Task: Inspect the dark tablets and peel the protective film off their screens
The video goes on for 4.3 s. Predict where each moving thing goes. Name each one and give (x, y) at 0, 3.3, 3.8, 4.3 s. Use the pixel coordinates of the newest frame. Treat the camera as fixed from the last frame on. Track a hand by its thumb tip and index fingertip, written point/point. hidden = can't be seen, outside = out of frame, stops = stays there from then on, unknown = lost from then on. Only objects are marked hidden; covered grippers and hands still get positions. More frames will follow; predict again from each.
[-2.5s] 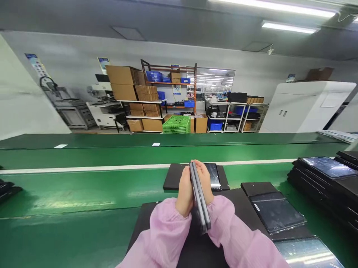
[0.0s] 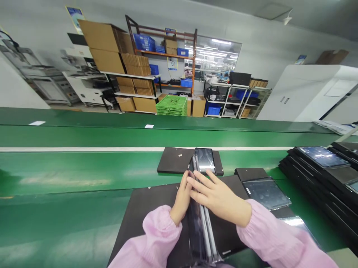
dark tablet: (199, 216) hidden (193, 196) (191, 199)
dark tablet: (209, 216) (235, 205) stops
right hand: (201, 193)/(189, 195) (211, 200)/(207, 203) (180, 221)/(184, 233) (194, 223)/(199, 236)

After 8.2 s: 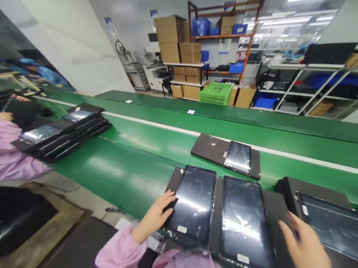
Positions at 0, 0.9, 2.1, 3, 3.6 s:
dark tablet: (245, 220) (244, 218) (244, 218) (246, 223) (244, 210)
clear protective film: (193, 203) (172, 174) (195, 208) (190, 194) (190, 194)
clear protective film: (245, 220) (244, 218) (244, 218) (246, 223) (253, 223)
left hand: (170, 206)/(176, 196) (151, 182)/(151, 185) (189, 218)/(191, 209) (222, 230)/(229, 225) (220, 221)/(224, 204)

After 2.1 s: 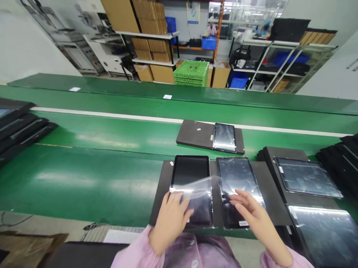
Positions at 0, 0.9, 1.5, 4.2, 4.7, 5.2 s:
dark tablet: (191, 190) (191, 190) (191, 190) hidden hidden (226, 192)
dark tablet: (241, 191) (242, 194) (239, 183) hidden hidden (229, 207)
clear protective film: (193, 195) (186, 183) (186, 183) hidden hidden hidden
clear protective film: (241, 191) (242, 194) (252, 194) hidden hidden hidden
left hand: (189, 207)/(189, 197) (222, 206)/(227, 200) (220, 199)/(221, 184) unknown
right hand: (236, 203)/(233, 192) (258, 172)/(253, 166) (268, 205)/(265, 215) unknown

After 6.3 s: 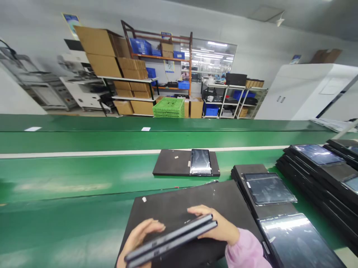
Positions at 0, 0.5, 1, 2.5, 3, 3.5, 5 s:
dark tablet: (169, 237) (181, 214) (175, 212) (176, 226) (174, 228) (174, 225) (177, 199)
dark tablet: (172, 244) (185, 212) (179, 210) (181, 224) (179, 226) (181, 223) (183, 197)
right hand: (196, 242)/(193, 223) (180, 212)/(178, 197) (177, 179)/(176, 173) (177, 189)/(178, 172) (183, 219)/(179, 202) (179, 177)/(175, 164) (183, 190)/(183, 173)

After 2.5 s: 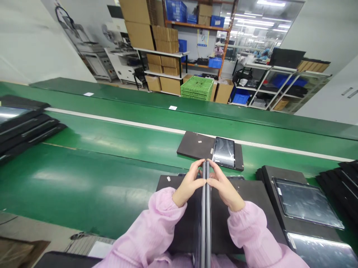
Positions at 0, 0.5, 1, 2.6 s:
dark tablet: (203, 214) (200, 214) (209, 218) (213, 193)
dark tablet: (208, 214) (205, 214) (216, 219) (220, 192)
left hand: (204, 180)/(205, 160) (193, 214)/(193, 192) (203, 171)/(213, 160) (204, 187)/(202, 163)
right hand: (207, 178)/(207, 159) (210, 208)/(207, 191) (218, 170)/(212, 153) (218, 184)/(221, 166)

